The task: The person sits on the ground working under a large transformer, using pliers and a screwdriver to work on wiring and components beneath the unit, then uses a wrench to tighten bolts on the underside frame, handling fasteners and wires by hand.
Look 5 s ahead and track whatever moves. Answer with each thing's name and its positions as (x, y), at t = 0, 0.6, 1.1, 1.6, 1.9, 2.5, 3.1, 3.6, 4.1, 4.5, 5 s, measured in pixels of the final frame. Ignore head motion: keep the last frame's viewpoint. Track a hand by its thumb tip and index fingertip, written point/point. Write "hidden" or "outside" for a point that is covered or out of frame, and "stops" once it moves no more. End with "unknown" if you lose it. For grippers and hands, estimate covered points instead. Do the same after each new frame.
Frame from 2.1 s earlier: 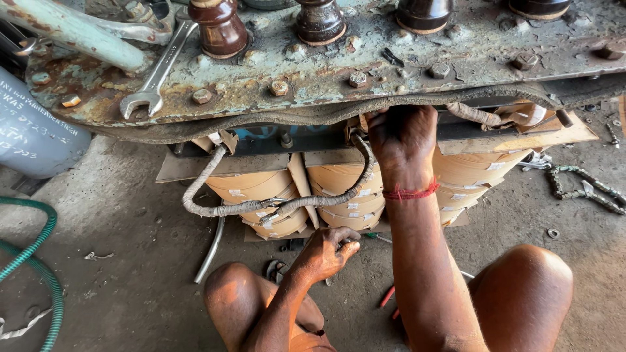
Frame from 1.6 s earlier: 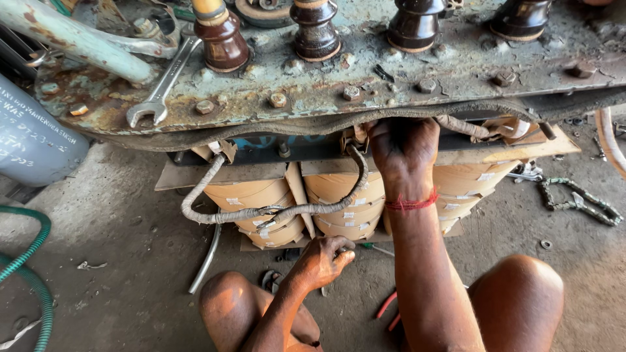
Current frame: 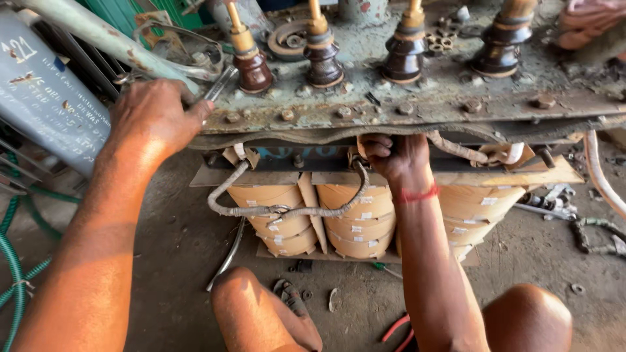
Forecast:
silver open-ended wrench: (212, 95) (237, 175) (409, 185) (392, 179) (464, 178) (463, 172) (471, 178) (467, 179) (434, 184) (365, 171) (379, 177)
left hand: (209, 109)/(187, 108) (212, 208)/(206, 206) (373, 137)/(383, 131) (354, 135)/(390, 127) (356, 137)/(389, 131) (339, 138)/(391, 131) (342, 132)/(386, 123) (337, 135)/(387, 129) (344, 131)/(386, 128) (333, 137)/(375, 131) (336, 132)/(381, 132)
right hand: (403, 104)/(387, 111) (393, 165)/(374, 174) (410, 190)/(389, 196) (406, 166)/(389, 169) (452, 171)/(434, 180) (451, 165)/(433, 172) (440, 174)/(426, 171) (432, 164)/(419, 163) (422, 166)/(408, 162) (393, 164)/(384, 156) (398, 170)/(389, 164)

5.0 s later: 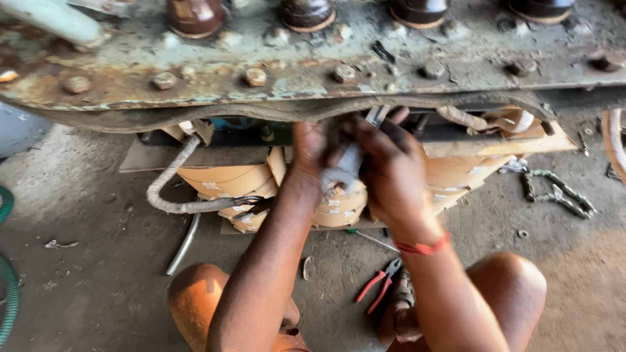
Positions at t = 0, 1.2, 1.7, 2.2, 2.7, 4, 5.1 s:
silver open-ended wrench: (360, 145) (389, 159) (390, 159) (392, 156) (342, 142) (321, 134) (380, 154)
left hand: (311, 89)/(366, 90) (319, 93)/(369, 91) (306, 98)/(355, 90) (313, 97)/(359, 93) (301, 102)/(349, 94) (291, 87)/(367, 93) (303, 88)/(367, 84)
right hand: (387, 137)/(375, 130) (401, 131)/(387, 125) (389, 123)/(376, 112) (387, 120)/(374, 115) (354, 119)/(346, 116) (330, 113)/(327, 123) (380, 142)/(364, 146)

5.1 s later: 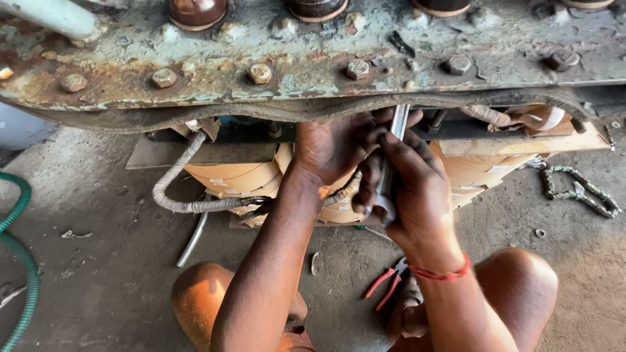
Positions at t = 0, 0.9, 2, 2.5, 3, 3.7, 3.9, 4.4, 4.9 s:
silver open-ended wrench: (393, 152) (412, 164) (356, 139) (388, 158) (427, 151) (351, 134) (467, 141) (479, 139) (412, 156)
left hand: (313, 81)/(381, 76) (329, 78)/(388, 70) (319, 81)/(360, 85) (318, 81)/(373, 90) (317, 85)/(378, 83) (321, 84)/(376, 97) (314, 88)/(378, 80) (313, 88)/(376, 75) (308, 81)/(368, 78)
right hand: (394, 139)/(376, 142) (426, 148)/(394, 156) (391, 105)/(373, 114) (405, 115)/(386, 123) (423, 115)/(407, 128) (390, 103)/(373, 102) (437, 114)/(416, 124) (429, 115)/(411, 124) (406, 115)/(391, 120)

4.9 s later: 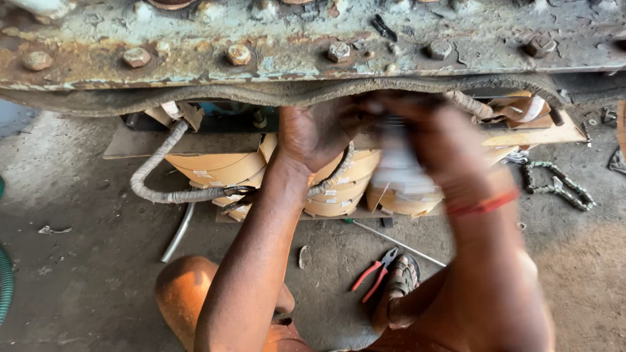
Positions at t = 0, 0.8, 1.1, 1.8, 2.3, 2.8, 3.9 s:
silver open-ended wrench: (396, 147) (353, 131) (452, 127) (443, 132) (455, 133) (454, 122) (455, 117)
left hand: (292, 70)/(353, 68) (287, 76)/(353, 84) (288, 78)/(365, 70) (295, 76)/(362, 63) (292, 73)/(365, 61) (296, 66)/(370, 56) (288, 78)/(364, 61)
right hand: (390, 106)/(375, 110) (383, 108)/(357, 127) (448, 125)/(431, 147) (439, 136)/(422, 150) (448, 138)/(429, 153) (459, 123)/(441, 137) (451, 126)/(423, 140)

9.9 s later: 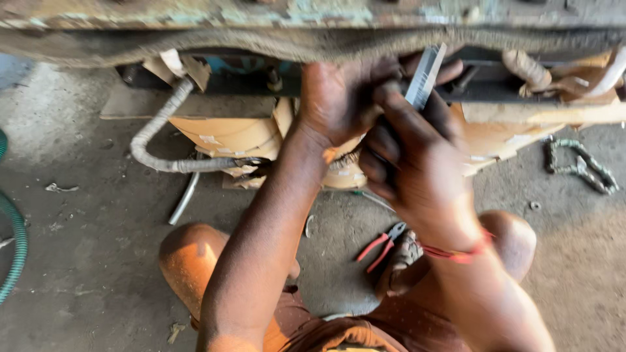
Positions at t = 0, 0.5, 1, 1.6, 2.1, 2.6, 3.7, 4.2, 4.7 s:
silver open-ended wrench: (416, 98) (348, 69) (461, 125) (332, 106) hidden hidden (427, 78) (448, 150) (395, 194)
left hand: (329, 26)/(413, 24) (284, 65)/(296, 57) (312, 36)/(345, 32) (304, 97)/(317, 102) (323, 90)/(319, 92) (339, 59)/(311, 104) (445, 66)/(446, 77) (450, 178)/(447, 193) (388, 211)/(385, 230)
right hand: (402, 92)/(394, 102) (365, 37)/(349, 45) (438, 94)/(455, 130) (338, 80)/(327, 95) (382, 75)/(367, 84) (452, 98)/(454, 85) (483, 74)/(485, 51) outside unknown

